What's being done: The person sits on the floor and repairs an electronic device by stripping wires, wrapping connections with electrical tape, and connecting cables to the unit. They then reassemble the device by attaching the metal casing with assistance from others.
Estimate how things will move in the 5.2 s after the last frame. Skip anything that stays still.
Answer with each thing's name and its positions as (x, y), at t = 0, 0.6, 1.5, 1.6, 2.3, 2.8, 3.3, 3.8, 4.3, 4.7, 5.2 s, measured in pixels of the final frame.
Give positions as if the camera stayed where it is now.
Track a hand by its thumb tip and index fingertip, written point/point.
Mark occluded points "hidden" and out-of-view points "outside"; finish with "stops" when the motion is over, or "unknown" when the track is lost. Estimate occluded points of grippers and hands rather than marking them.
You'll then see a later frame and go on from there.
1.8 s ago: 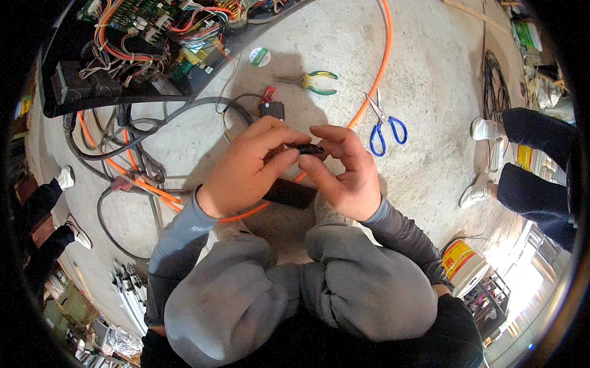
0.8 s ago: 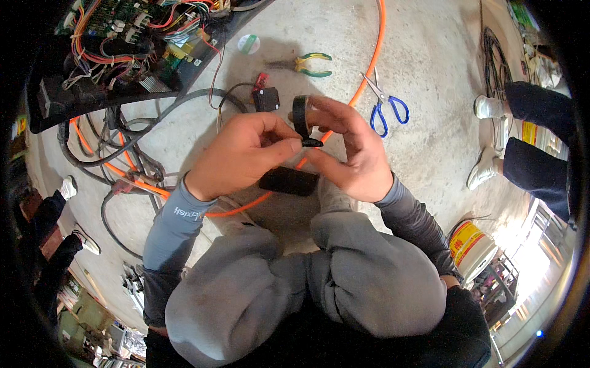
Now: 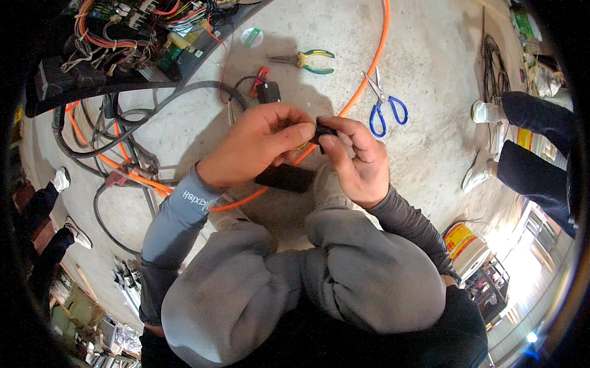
black electrical tape roll: (324, 132) (340, 119) (321, 166) (319, 165) (299, 135) (306, 123) (316, 132) (314, 156) (307, 125) (305, 122) (315, 130)
left hand: (311, 127)/(310, 137) (334, 117)/(339, 125) (295, 179)/(304, 164) (295, 178)/(303, 162) (297, 137)/(296, 124) (296, 112)/(297, 104) (296, 159)/(306, 151) (305, 139)/(303, 124) (294, 128)/(293, 118) (293, 150)/(291, 143) (288, 127)/(289, 121)
right hand: (324, 145)/(328, 121) (324, 145)/(340, 129) (325, 140)/(335, 135) (326, 141)/(335, 136) (310, 128)/(313, 135) (307, 139)/(312, 125) (317, 120)/(310, 134) (316, 133)/(317, 127) (308, 137)/(323, 105) (318, 147)/(316, 89) (327, 142)/(326, 106)

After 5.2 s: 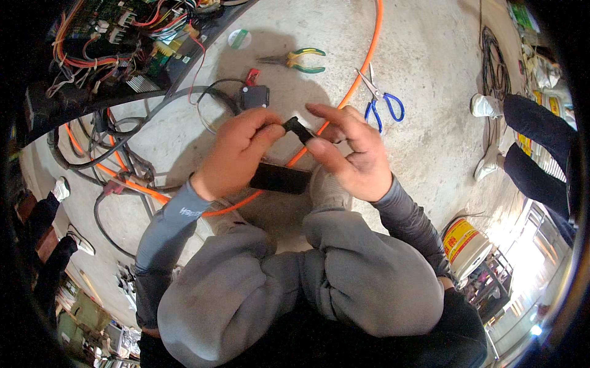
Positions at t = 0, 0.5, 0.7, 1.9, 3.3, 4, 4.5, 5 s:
black electrical tape roll: (303, 134) (291, 147) (282, 140) (287, 133) hidden (317, 141) (258, 177) (177, 142)
small black module with wire leads: (254, 97) (255, 97) (260, 97) (260, 98) hidden (244, 91) (241, 111) (241, 111)
left hand: (277, 132)/(278, 124) (279, 156)/(277, 138) (267, 145)/(268, 131) (272, 132)/(265, 131) (301, 199)/(291, 186) (291, 133)/(302, 111) (236, 178)/(236, 156) (169, 155)/(168, 134)
right hand: (316, 146)/(314, 108) (294, 152)/(293, 140) (294, 149)/(301, 101) (289, 144)/(284, 125) (372, 116)/(371, 108) (315, 146)/(316, 131) (264, 188)/(255, 146) (188, 156)/(172, 111)

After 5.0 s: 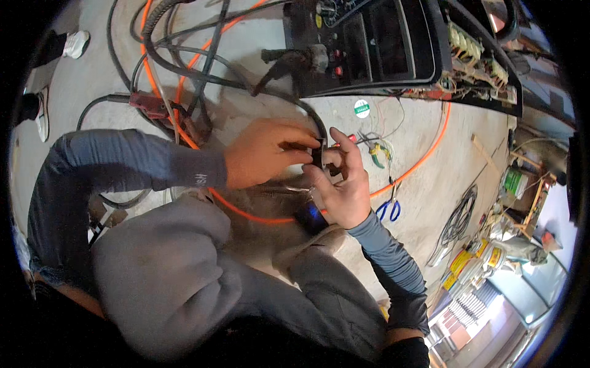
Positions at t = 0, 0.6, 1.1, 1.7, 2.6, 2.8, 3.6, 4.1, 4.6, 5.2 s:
black electrical tape roll: (318, 156) (299, 138) (294, 75) (291, 75) (296, 84) (291, 84) (297, 55) (302, 31) (283, 78) (277, 41)
left hand: (305, 160)/(314, 143) (278, 121)/(281, 100) (279, 69)/(285, 49) (286, 66)/(287, 60) (294, 57)/(287, 59) (291, 57)/(287, 58) (300, 61)/(310, 47) (289, 68)/(284, 56) (283, 51)/(280, 61) (277, 51)/(286, 58)
right hand: (312, 172)/(334, 133) (292, 145)/(295, 141) (293, 74)/(292, 77) (302, 65)/(294, 70) (291, 96)/(304, 95) (293, 83)/(297, 86) (288, 37)/(310, 25) (312, 39)/(323, 33) (290, 95)/(289, 91) (266, 73)/(261, 67)

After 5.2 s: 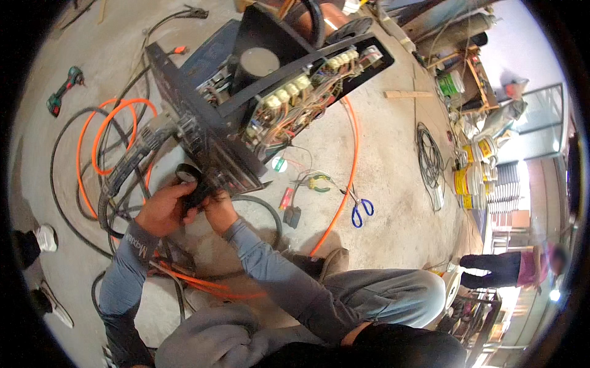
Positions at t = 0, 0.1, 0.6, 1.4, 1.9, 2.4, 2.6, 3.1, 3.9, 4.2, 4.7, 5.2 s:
black electrical tape roll: (189, 175) (196, 170) (193, 179) (201, 174) (196, 178) (216, 201) (216, 198) (175, 181) (219, 210) (188, 180) (215, 211) (182, 183)
left hand: (194, 184)/(204, 181) (196, 181)/(204, 176) (193, 184)/(204, 176) (202, 171)/(208, 186) (205, 190)/(190, 155) (205, 207)/(198, 187) (203, 206)/(200, 184) (193, 189)/(186, 165) (200, 214)/(192, 191) (192, 182)/(194, 180) (214, 232)/(201, 203) (186, 189)/(177, 175)
right hand: (199, 194)/(193, 191) (209, 198)/(204, 194) (186, 182)/(199, 174) (212, 194)/(210, 200) (213, 202)/(218, 177) (224, 211)/(224, 201) (214, 199)/(212, 196) (206, 208)/(214, 190) (221, 220)/(225, 212) (200, 203)/(203, 199) (216, 222)/(213, 200) (219, 205)/(221, 193)

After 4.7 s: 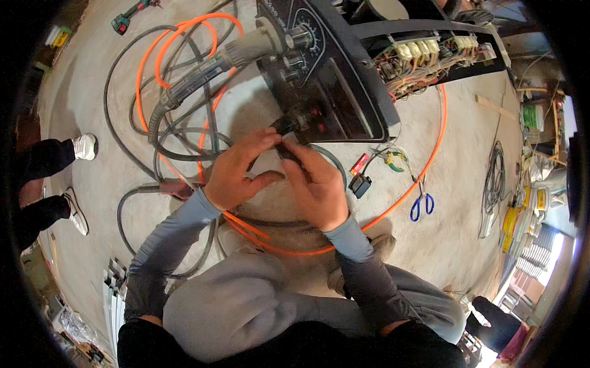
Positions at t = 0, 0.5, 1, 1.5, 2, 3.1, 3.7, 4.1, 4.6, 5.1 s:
black electrical tape roll: (287, 152) (256, 113) (287, 156) (243, 112) (246, 138) (268, 154) (253, 125) (258, 163) (247, 118) (263, 156)
left hand: (277, 175)/(274, 138) (259, 119)/(252, 103) (275, 170)/(270, 143) (247, 119)/(245, 103) (246, 133)/(242, 119) (243, 153)/(241, 121) (249, 116)/(250, 112) (255, 172)/(249, 144) (249, 128)/(254, 130) (252, 169)/(240, 132)
right hand: (285, 164)/(289, 139) (291, 147)/(297, 134) (285, 172)/(291, 148) (280, 145)/(287, 133) (280, 163)/(282, 146) (273, 172)/(275, 167) (268, 149)/(266, 139) (265, 170)/(270, 141) (267, 144)/(268, 134) (262, 173)/(268, 141)

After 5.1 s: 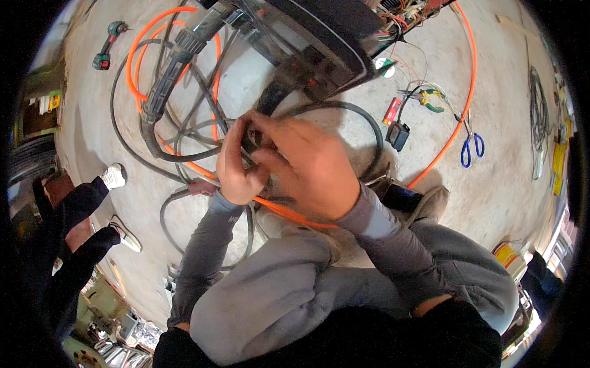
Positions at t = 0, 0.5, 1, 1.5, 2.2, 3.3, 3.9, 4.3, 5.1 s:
black electrical tape roll: (255, 138) (241, 102) (268, 153) (253, 107) (265, 113) (291, 127) (254, 97) (269, 123) (256, 88)
left hand: (262, 150)/(235, 117) (251, 113)/(251, 95) (270, 155)/(253, 129) (253, 113)/(251, 96) (253, 117)/(263, 108) (277, 137)/(264, 103) (261, 115)/(234, 91) (284, 145)/(250, 126) (269, 104)/(253, 77)
right hand: (262, 157)/(254, 120) (271, 120)/(269, 109) (270, 165)/(267, 135) (283, 120)/(279, 110) (285, 129)/(280, 120) (303, 140)/(296, 121) (295, 118)/(298, 93) (267, 133)/(258, 101) (303, 114)/(307, 92)

